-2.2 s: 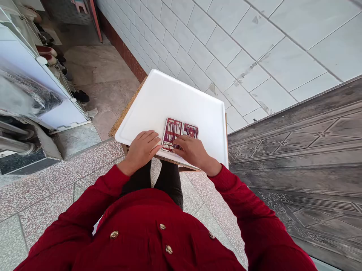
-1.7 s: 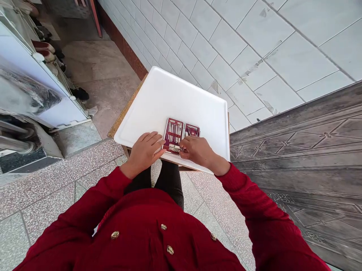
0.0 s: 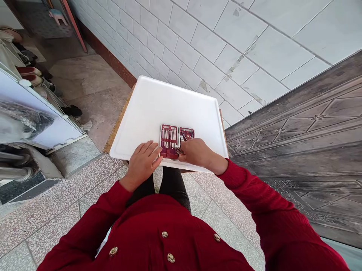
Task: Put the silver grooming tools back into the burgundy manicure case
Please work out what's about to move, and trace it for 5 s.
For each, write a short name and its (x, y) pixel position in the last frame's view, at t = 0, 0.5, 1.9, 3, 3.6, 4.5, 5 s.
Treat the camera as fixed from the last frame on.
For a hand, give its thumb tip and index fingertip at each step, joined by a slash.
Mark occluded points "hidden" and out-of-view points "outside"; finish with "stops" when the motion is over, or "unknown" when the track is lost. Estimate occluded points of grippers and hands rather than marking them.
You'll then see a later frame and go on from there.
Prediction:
silver nail clipper: (180, 151) (151, 116) (153, 118) stops
slim silver manicure tool: (163, 137) (163, 137) (163, 137) (163, 139) (164, 140) (164, 116) (167, 114)
left hand: (160, 156)/(162, 150) (159, 157)/(163, 150) (165, 155)/(165, 149) (155, 149)/(164, 149) (152, 152)/(165, 151) (155, 153)/(166, 151) (156, 153)/(166, 151)
right hand: (181, 154)/(184, 153) (153, 120)/(155, 117) (174, 133)/(170, 135) (169, 134)/(167, 137) (171, 134)/(169, 140) (172, 114)/(170, 117) (174, 114)/(172, 114)

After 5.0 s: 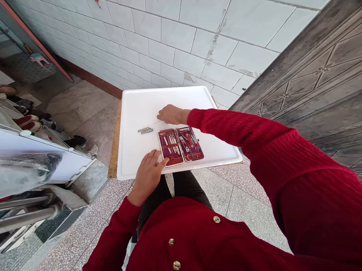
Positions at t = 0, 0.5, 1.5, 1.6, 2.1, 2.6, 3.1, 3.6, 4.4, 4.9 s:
slim silver manicure tool: (165, 140) (165, 140) (163, 145) (164, 145) (163, 143) (165, 142) (166, 142) (167, 144) (165, 136) (161, 120)
right hand: (166, 119)/(164, 119) (165, 130)/(166, 132) (165, 137)/(165, 142) (165, 137)/(165, 142) (165, 140)/(165, 140) (164, 139)/(169, 138) (169, 140)/(170, 141) (166, 141)/(168, 138) (162, 130)/(162, 131) (161, 117)/(160, 119)

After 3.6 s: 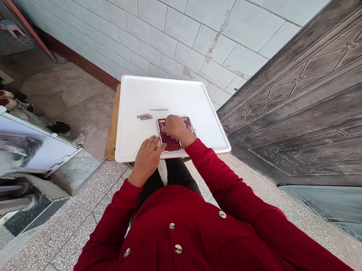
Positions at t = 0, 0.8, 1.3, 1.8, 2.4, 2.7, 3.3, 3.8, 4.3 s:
slim silver manicure tool: (165, 132) (164, 123) (160, 108) (161, 113) (157, 113) stops
right hand: (164, 129)/(166, 126) (161, 117)/(161, 118) (160, 106)/(158, 107) (162, 126)/(165, 128) (161, 112)/(159, 114) (163, 113)/(163, 113) (161, 121)/(163, 124) (163, 125)/(162, 124) (165, 128)/(165, 127)

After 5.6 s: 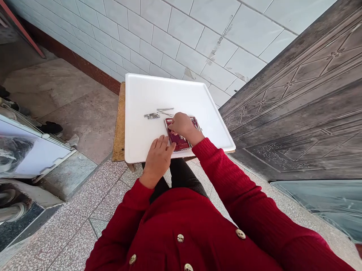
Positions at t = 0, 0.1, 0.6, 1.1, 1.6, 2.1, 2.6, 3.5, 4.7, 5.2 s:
slim silver manicure tool: (172, 128) (172, 128) (170, 129) (170, 123) (161, 110) stops
left hand: (168, 150)/(174, 143) (169, 150)/(174, 143) (168, 150)/(174, 144) (167, 150)/(173, 143) (172, 154)/(174, 148) (174, 152)/(175, 148) (172, 129)/(175, 129) (162, 111)/(164, 114) (173, 111)/(168, 113) (174, 127)/(178, 130)

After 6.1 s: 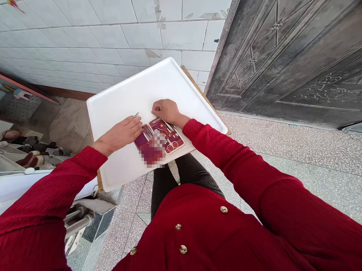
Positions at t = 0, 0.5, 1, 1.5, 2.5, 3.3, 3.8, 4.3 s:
slim silver manicure tool: (145, 135) (150, 137) (145, 133) (130, 123) stops
left hand: (135, 131)/(143, 130) (141, 136)/(147, 134) (135, 131)/(143, 132) (121, 124)/(121, 130) (143, 136)/(151, 137) (138, 133)/(146, 134) (138, 134)/(146, 131) (138, 135)/(147, 135)
right hand: (155, 111)/(154, 113) (155, 111)/(154, 114) (155, 111)/(154, 114) (155, 111)/(154, 114) (155, 111)/(154, 114) (155, 111)/(154, 114) (148, 118)/(151, 119) (148, 123)/(152, 124)

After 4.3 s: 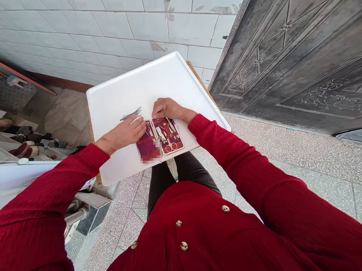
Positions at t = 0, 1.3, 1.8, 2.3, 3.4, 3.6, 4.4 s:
slim silver manicure tool: hidden (149, 135) (149, 135) (149, 139) stops
left hand: (140, 130)/(148, 130) (142, 126)/(149, 131) (136, 134)/(137, 129) (147, 165)/(146, 158) stops
right hand: (150, 118)/(154, 119) (151, 119)/(153, 120) (151, 120)/(153, 119) (150, 126)/(148, 129) (147, 129)/(152, 132) (148, 130)/(153, 132) (149, 128)/(153, 129)

